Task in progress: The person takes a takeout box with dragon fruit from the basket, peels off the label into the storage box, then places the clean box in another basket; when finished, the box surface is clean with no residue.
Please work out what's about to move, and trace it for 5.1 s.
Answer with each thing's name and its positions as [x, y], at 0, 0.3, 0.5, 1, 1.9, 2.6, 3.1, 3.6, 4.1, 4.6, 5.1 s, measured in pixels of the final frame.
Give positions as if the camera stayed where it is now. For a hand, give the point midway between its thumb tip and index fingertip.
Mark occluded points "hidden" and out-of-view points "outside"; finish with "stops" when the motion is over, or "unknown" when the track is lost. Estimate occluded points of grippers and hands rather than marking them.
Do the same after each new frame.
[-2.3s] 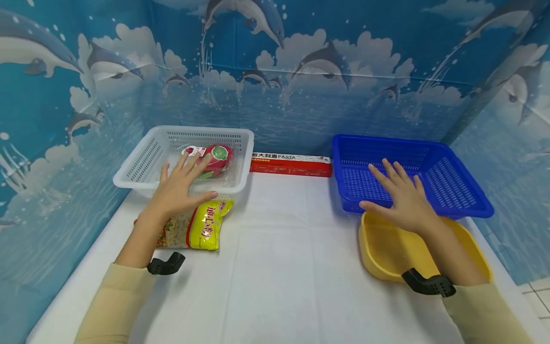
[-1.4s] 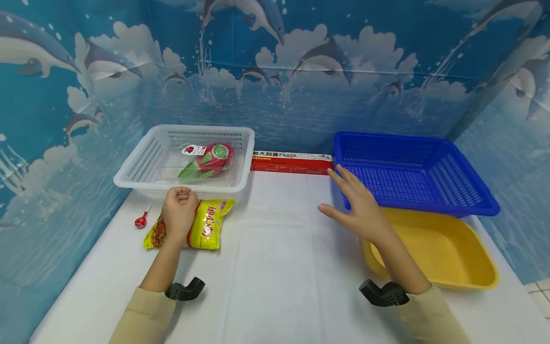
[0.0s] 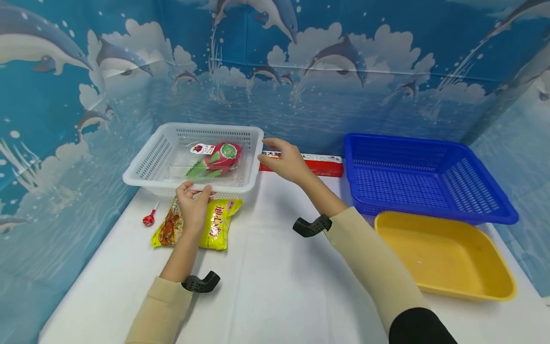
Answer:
clear plastic takeout box with dragon fruit: [209, 161] [209, 161] [209, 161] [209, 161] [209, 161] [204, 160] [202, 162] [202, 163] [207, 155] [212, 145] [225, 136]
white dragon fruit label sticker: [203, 148] [203, 148] [203, 148] [203, 148] [203, 148] [194, 148] [194, 150] [195, 150] [202, 143] [207, 130] [220, 120]
right hand: [268, 148] [258, 141] [254, 137] [243, 140] [241, 151] [241, 154] [236, 149] [234, 148] [245, 141] [257, 131] [276, 124]

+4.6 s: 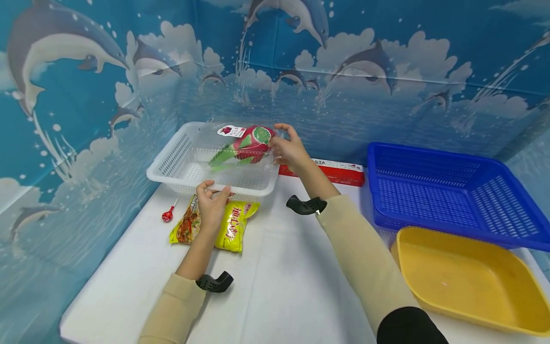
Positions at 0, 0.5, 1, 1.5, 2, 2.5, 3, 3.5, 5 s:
clear plastic takeout box with dragon fruit: [236, 146] [250, 138] [269, 139] [294, 150] [314, 162] [323, 184] [324, 206] [318, 226] [317, 238]
white dragon fruit label sticker: [232, 131] [247, 122] [266, 122] [289, 133] [309, 146] [317, 168] [317, 191] [312, 210] [312, 224]
right hand: [280, 134] [301, 128] [325, 130] [350, 142] [374, 155] [383, 178] [385, 201] [376, 221] [373, 235]

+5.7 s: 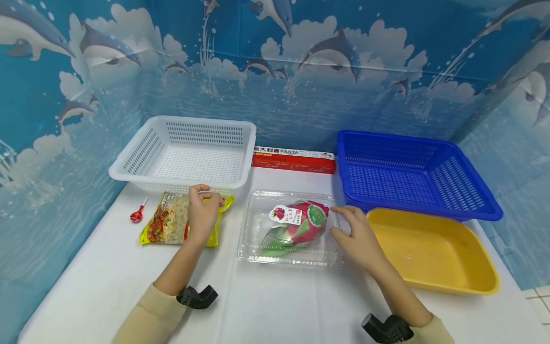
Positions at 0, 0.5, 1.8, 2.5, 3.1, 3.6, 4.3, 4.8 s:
white dragon fruit label sticker: [285, 214] [285, 214] [284, 216] [285, 216] [288, 213] [301, 213] [327, 217] [352, 230]
left hand: [222, 191] [250, 210] [260, 216] stops
right hand: [341, 217] [319, 212] [306, 214] [304, 209] [310, 205] [323, 204] [352, 209] [378, 220]

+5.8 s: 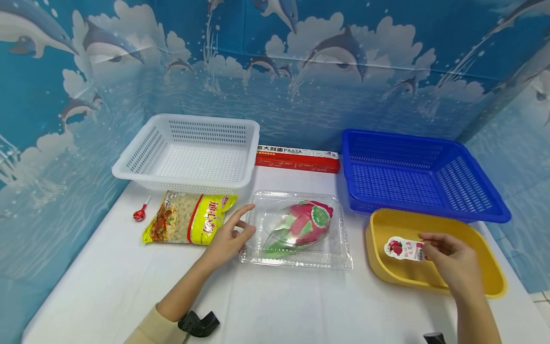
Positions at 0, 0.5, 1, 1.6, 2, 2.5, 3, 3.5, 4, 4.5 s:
clear plastic takeout box with dragon fruit: [295, 229] [295, 229] [297, 229] [299, 230] [295, 233] [292, 234] [294, 228] [299, 212] [317, 199] [341, 181]
white dragon fruit label sticker: [405, 249] [399, 253] [398, 254] [394, 257] stops
left hand: [263, 217] [264, 217] [266, 217] [268, 221] [263, 222] [259, 221] [253, 217] [256, 201] [277, 183] [300, 162]
right hand: [427, 241] [423, 244] [420, 245] [422, 241] [426, 236] [434, 226] [441, 215] [449, 208] stops

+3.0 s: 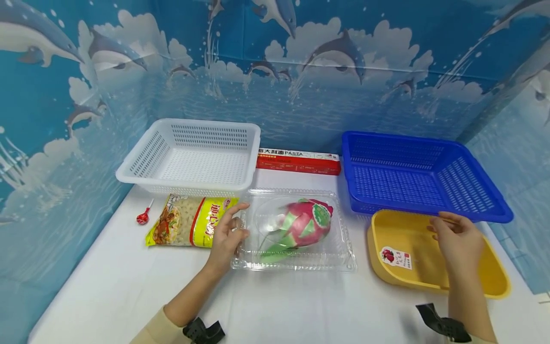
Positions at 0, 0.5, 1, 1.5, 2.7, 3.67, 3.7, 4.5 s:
clear plastic takeout box with dragon fruit: [295, 229] [299, 214] [317, 200] [341, 182] [408, 159] [405, 167] [404, 168] [400, 177]
left hand: [255, 219] [257, 203] [277, 184] [300, 163] [369, 130] [388, 141] [388, 141] [396, 151]
right hand: [442, 215] [450, 208] [453, 207] stops

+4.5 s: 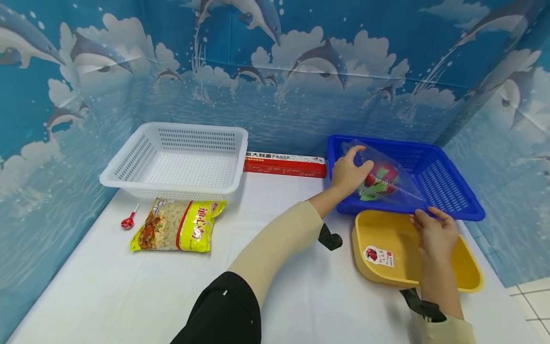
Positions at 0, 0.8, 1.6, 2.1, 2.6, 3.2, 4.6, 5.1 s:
left hand: [376, 154] [378, 160] [381, 161] [378, 163] [376, 166] [373, 161] [303, 180] [272, 183]

